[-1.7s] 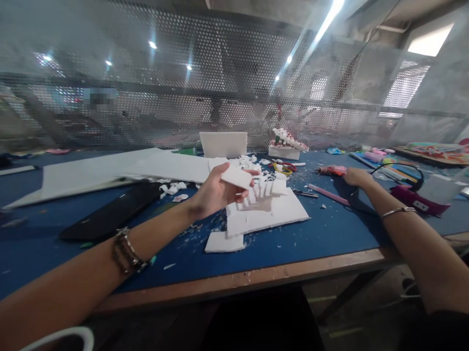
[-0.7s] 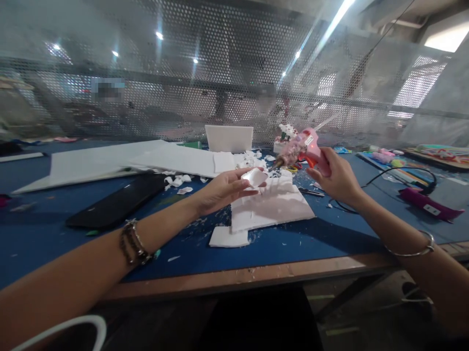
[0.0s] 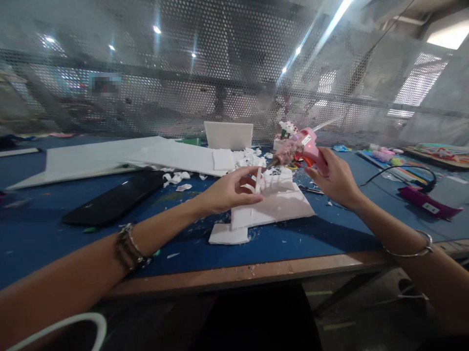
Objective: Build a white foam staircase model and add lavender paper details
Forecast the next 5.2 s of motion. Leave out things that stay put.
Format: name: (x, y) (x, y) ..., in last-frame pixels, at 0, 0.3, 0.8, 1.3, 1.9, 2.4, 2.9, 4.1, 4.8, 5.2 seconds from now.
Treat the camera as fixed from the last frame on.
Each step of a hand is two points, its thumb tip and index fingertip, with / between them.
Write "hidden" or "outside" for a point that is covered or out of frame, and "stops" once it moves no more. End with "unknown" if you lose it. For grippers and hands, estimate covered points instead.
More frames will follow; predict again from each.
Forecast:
pink hot glue gun: (302, 148) (318, 148) (313, 162) (312, 162) (314, 158) (321, 156) hidden (356, 176) stops
small white foam step piece: (259, 181) (255, 184) (250, 186) (249, 187) (249, 188) (249, 187) (261, 172) (307, 151) (298, 178) (296, 179)
left hand: (262, 197)/(265, 169) (261, 199)/(262, 169) (255, 201)/(258, 174) (254, 201)/(256, 175) (255, 203)/(255, 175) (256, 201)/(255, 176) (264, 188)/(265, 143) (303, 154)/(300, 159) (285, 196)/(287, 177) (286, 193)/(286, 180)
right hand: (304, 168)/(309, 153) (321, 164)/(324, 155) (321, 173)/(321, 164) (322, 171)/(320, 164) (325, 167)/(326, 166) (329, 165)/(332, 164) unknown

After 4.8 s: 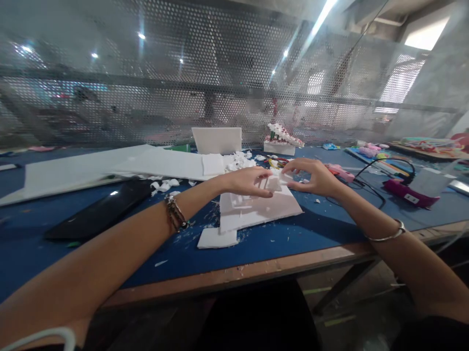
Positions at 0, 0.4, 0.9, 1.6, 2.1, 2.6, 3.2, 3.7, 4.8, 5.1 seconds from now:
small white foam step piece: (284, 178) (282, 180) (281, 180) (279, 181) (281, 179) (280, 179) (279, 181) (277, 184) stops
white foam staircase model with base: (259, 203) (258, 202) (260, 201) (256, 214) (253, 215) (253, 214) (253, 214) (254, 213) stops
left hand: (273, 196)/(275, 178) (273, 193)/(274, 181) (272, 191)/(272, 176) (263, 192)/(269, 147) (254, 152)/(252, 154) (253, 169)/(247, 169) (252, 179)/(254, 161) (265, 207)/(263, 175) (261, 205)/(269, 177) (261, 204)/(267, 176)
right hand: (288, 184)/(282, 174) (284, 188)/(281, 176) (282, 186)/(278, 178) (281, 184)/(278, 180) (287, 178)/(279, 174) (286, 182)/(279, 177) (286, 186)/(278, 176) (287, 193)/(278, 182) (282, 197)/(275, 185) (282, 195)/(274, 184)

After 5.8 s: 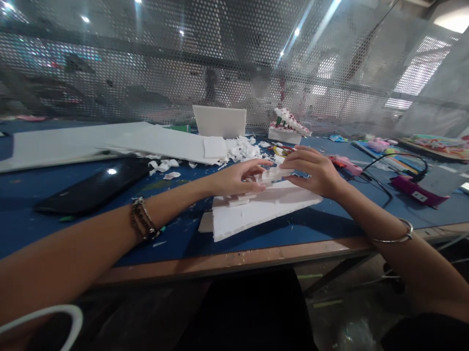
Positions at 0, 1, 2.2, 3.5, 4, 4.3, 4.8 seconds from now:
left hand: (265, 187)/(272, 165) (265, 191)/(274, 166) (251, 207)/(241, 191) (250, 199)/(251, 180) stops

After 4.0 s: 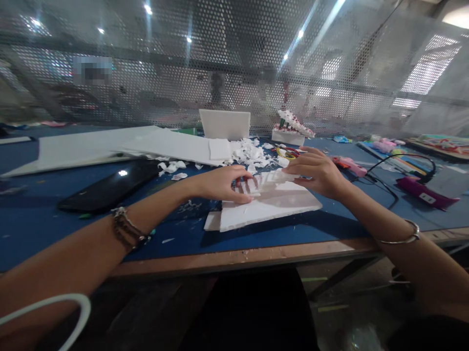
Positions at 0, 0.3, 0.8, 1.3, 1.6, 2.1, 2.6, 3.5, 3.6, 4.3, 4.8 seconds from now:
small white foam step piece: (286, 175) (286, 174) (287, 173) (289, 171) (290, 169) (280, 154) (286, 166) (284, 161) (284, 161) (284, 160) (281, 152)
white foam staircase model with base: (267, 199) (268, 200) (267, 200) (264, 194) (264, 194) (258, 184) (260, 191) (259, 190) (258, 190) (258, 189) (258, 181)
left hand: (252, 199)/(253, 180) (252, 201)/(253, 181) (252, 200)/(253, 179) (258, 196)/(250, 173) (257, 195)/(250, 172) (255, 187)/(246, 173) (256, 194)/(250, 175) (255, 192)/(249, 174) (256, 192)/(250, 174) (254, 192)/(249, 171) (253, 186)/(249, 169)
right hand: (292, 178)/(283, 175) (291, 179)/(284, 174) (293, 177)/(286, 175) (290, 182)/(282, 164) (290, 182)/(283, 161) (280, 197)/(273, 191) (272, 216)/(259, 198) (272, 216)/(261, 200) (272, 216)/(261, 200) (273, 216)/(262, 200) (277, 193)/(267, 185)

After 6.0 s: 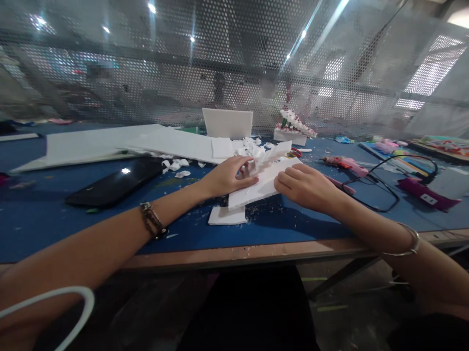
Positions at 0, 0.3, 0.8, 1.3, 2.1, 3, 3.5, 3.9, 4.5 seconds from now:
small white foam step piece: (284, 148) (284, 156) (285, 164) (285, 164) (285, 160) (281, 140) (297, 154) (299, 151) (300, 151)
white foam staircase model with base: (261, 177) (260, 180) (262, 183) (262, 183) (261, 179) (265, 166) (267, 174) (269, 171) (270, 170)
left hand: (259, 180)/(255, 160) (259, 183)/(252, 158) (239, 152)/(238, 151) (242, 164)/(242, 157) (247, 182)/(241, 161) (243, 171)/(245, 162) (250, 178)/(245, 150) (253, 175)/(246, 144) (253, 175)/(246, 144)
right hand: (282, 185)/(280, 186) (282, 191)/(279, 189) (294, 175)/(294, 176) (307, 158)/(310, 165) (313, 154)/(318, 167) (312, 155)/(321, 166) (302, 168)/(298, 144) (298, 166)/(299, 146) (298, 166)/(298, 146)

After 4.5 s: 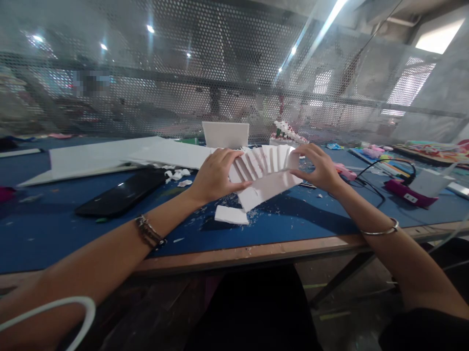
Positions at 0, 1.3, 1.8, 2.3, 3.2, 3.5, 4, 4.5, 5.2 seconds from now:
right hand: (291, 172)/(291, 155) (289, 175)/(290, 156) (289, 175)/(290, 156) (292, 178)/(292, 143) (292, 177)/(292, 150) (291, 179)/(292, 152) (290, 178)/(290, 152) (290, 179)/(290, 152) (304, 161)/(308, 135)

